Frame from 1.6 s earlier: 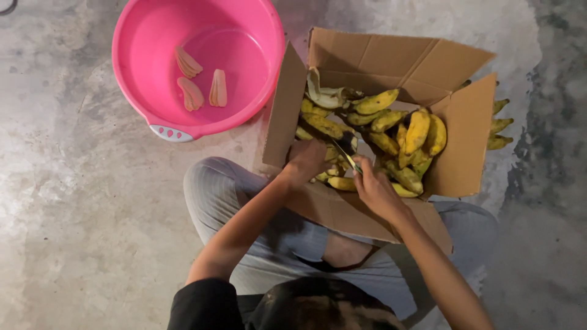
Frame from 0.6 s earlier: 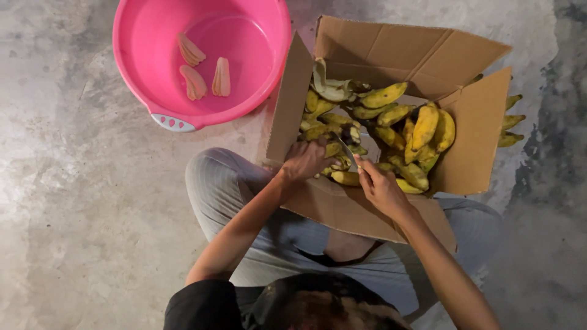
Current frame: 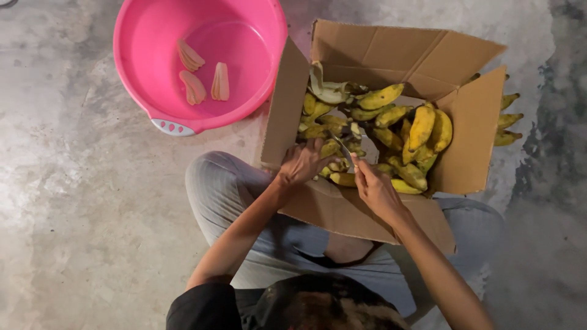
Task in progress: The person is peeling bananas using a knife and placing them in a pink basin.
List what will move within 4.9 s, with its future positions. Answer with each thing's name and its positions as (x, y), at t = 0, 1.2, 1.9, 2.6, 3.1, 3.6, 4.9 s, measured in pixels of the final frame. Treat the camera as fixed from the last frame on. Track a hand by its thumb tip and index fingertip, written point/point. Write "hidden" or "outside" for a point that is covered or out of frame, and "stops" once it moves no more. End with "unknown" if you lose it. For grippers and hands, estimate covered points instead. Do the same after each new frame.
small knife with green and yellow handle: (349, 154) (349, 155) (360, 153) (345, 131) (337, 134) (331, 148) (345, 83)
short banana: (327, 148) (326, 149) (292, 135) (311, 119) (314, 122) (310, 131) (281, 95)
left hand: (337, 161)/(318, 144) (332, 158)/(327, 146) (278, 135)/(276, 120) (283, 116)/(298, 104) (287, 116)/(308, 103) (289, 113)/(312, 110) (272, 76)/(292, 71)
right hand: (355, 172)/(350, 154) (358, 176)/(354, 155) (366, 171)/(367, 160) (349, 146)/(361, 115) (339, 151)/(343, 119) (340, 158)/(333, 137) (345, 87)/(352, 68)

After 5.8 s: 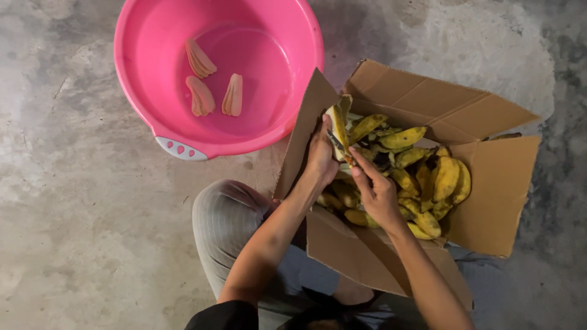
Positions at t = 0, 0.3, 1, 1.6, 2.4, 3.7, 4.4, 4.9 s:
small knife with green and yellow handle: (345, 152) (361, 150) (373, 143) (372, 148) (339, 163) (350, 140) (355, 140) (360, 161)
short banana: (338, 132) (341, 136) (344, 137) (329, 131) (339, 134) (348, 146) (350, 150) (351, 144)
left hand: (323, 118)/(340, 116) (330, 117)/(345, 115) (332, 115)/(349, 104) (313, 110)/(329, 103) (329, 112)/(341, 105) (340, 119)/(359, 120) (340, 125)/(364, 125) (337, 120)/(355, 112)
right hand: (353, 172)/(352, 150) (370, 166)/(367, 146) (383, 157)/(383, 138) (375, 156)/(390, 128) (347, 177)/(359, 149) (360, 158)/(366, 132) (365, 155)/(366, 131) (369, 164)/(364, 136)

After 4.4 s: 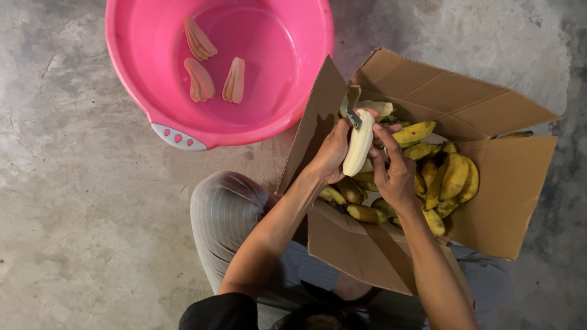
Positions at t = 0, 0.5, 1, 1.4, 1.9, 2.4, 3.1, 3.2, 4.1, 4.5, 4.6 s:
small knife with green and yellow handle: (365, 134) (368, 157) (348, 169) (349, 166) (349, 166) (354, 155) (361, 147) (361, 146) (370, 155) (353, 168) (352, 164)
short banana: (359, 143) (360, 137) (348, 128) (348, 128) (352, 133) (357, 139) (361, 148) (361, 148) (364, 138) (352, 131) (351, 131)
left hand: (349, 116)/(375, 117) (346, 110)/(367, 102) (333, 100)/(347, 95) (330, 100)/(346, 95) (337, 104)/(354, 99) (344, 108)/(366, 104) (353, 115)/(375, 119) (354, 115)/(376, 119) (339, 107)/(356, 94) (329, 104)/(349, 95) (328, 105)/(348, 96)
right hand: (374, 150)/(378, 125) (379, 161)/(374, 129) (353, 185)/(368, 152) (356, 182)/(368, 153) (354, 175)/(366, 144) (361, 170)/(373, 139) (370, 159)/(379, 134) (371, 157)/(378, 133) (376, 159)/(359, 146) (363, 181)/(377, 146) (360, 179)/(372, 146)

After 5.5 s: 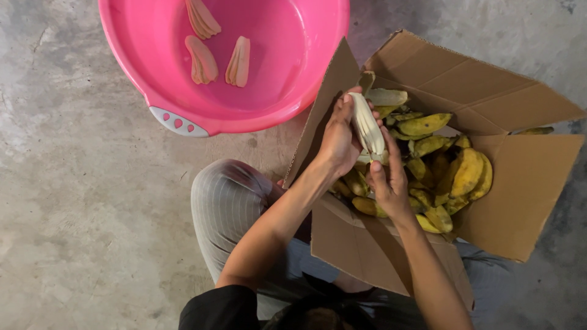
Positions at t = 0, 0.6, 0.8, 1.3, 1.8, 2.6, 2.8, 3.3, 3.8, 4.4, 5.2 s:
small knife with green and yellow handle: (367, 152) (361, 146) (361, 144) (366, 142) (366, 143) (367, 135) (366, 133) (427, 171) (493, 213) (379, 56) outside
short banana: (367, 125) (367, 127) (368, 130) (373, 134) (376, 136) (378, 140) (376, 140) (382, 138) (366, 121) (332, 90) outside
left hand: (345, 97)/(362, 89) (349, 99)/(364, 92) (348, 102)/(364, 96) (351, 105)/(370, 102) (353, 107)/(374, 104) (360, 110)/(378, 106) (361, 110)/(378, 107) (369, 113)/(381, 95) (362, 106)/(370, 92) (327, 107)/(335, 64) (188, 5)/outside
right hand: (375, 163)/(382, 131) (368, 159)/(382, 128) (370, 158)/(383, 128) (372, 155)/(381, 127) (375, 156)/(380, 124) (377, 150)/(385, 121) (373, 151)/(386, 120) (391, 151)/(401, 114) (460, 218)/(461, 202) (339, 111)/(344, 92) outside

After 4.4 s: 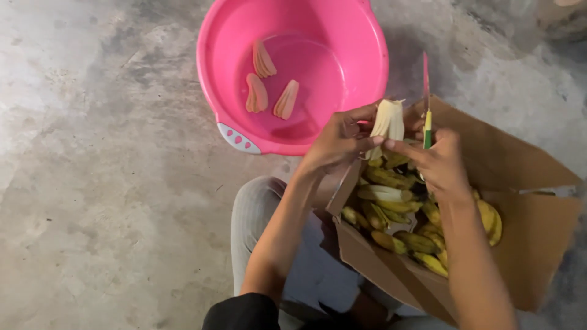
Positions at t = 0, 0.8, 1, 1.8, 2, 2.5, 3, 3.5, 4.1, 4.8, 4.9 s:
small knife with green and yellow handle: (427, 108) (325, 25) (315, 22) (475, 177) (445, 205) (417, 196) (420, 189) (425, 189) (419, 190) (452, 202) (450, 197)
short banana: (386, 127) (311, 49) (307, 46) (325, 48) stops
short banana: hidden hidden hidden hidden hidden (404, 176) (415, 185) (419, 188) (428, 182) (436, 166) (427, 167)
left hand: (383, 138)/(391, 109) (278, 54)/(260, 47) (250, 52)/(241, 50) (416, 183)/(425, 156) (396, 197)/(409, 182) (403, 189)/(399, 167) (419, 197)/(415, 180) (424, 199)/(422, 178) (431, 193)/(434, 172) (402, 149)/(432, 141) (400, 150)/(425, 145)
right hand: (390, 144)/(394, 131) (312, 54)/(316, 49) (308, 48)/(314, 43) (447, 186)/(454, 179) (434, 207)/(446, 201) (409, 212)/(413, 217) (411, 207)/(417, 207) (418, 202)/(416, 212) (413, 203)/(410, 207) (459, 214)/(464, 194) (452, 211)/(463, 190)

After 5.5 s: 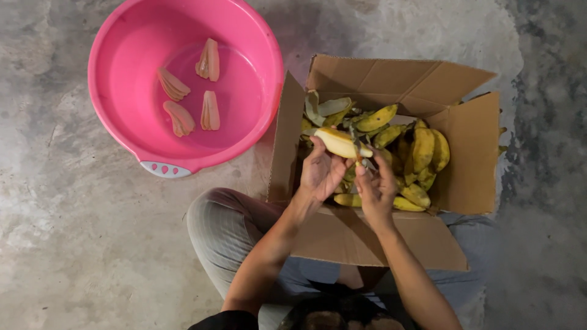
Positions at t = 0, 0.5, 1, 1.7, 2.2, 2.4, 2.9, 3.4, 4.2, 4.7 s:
small knife with green and yellow handle: (357, 153) (371, 157) (381, 121) (342, 138) (316, 149) (339, 146) (364, 107) (316, 165) (321, 158) (324, 147)
short banana: (340, 144) (336, 160) (314, 147) (310, 133) (314, 131) (313, 137) (313, 139) (311, 134) (314, 137) (320, 141)
left hand: (311, 135)/(335, 126) (320, 133)/(348, 128) (320, 155)/(314, 116) (295, 116)/(319, 114) (297, 117)/(313, 114) (300, 115)/(314, 105) (301, 118)/(311, 103) (294, 116)/(307, 105) (303, 118)/(315, 110) (310, 118)/(326, 115)
right hand: (359, 170)/(367, 148) (379, 172)/(376, 154) (389, 142)/(390, 124) (350, 133)/(352, 110) (324, 163)/(325, 142) (341, 156)/(340, 139) (367, 113)/(377, 93) (325, 178)/(336, 147) (328, 169)/(336, 143) (330, 159)/(335, 132)

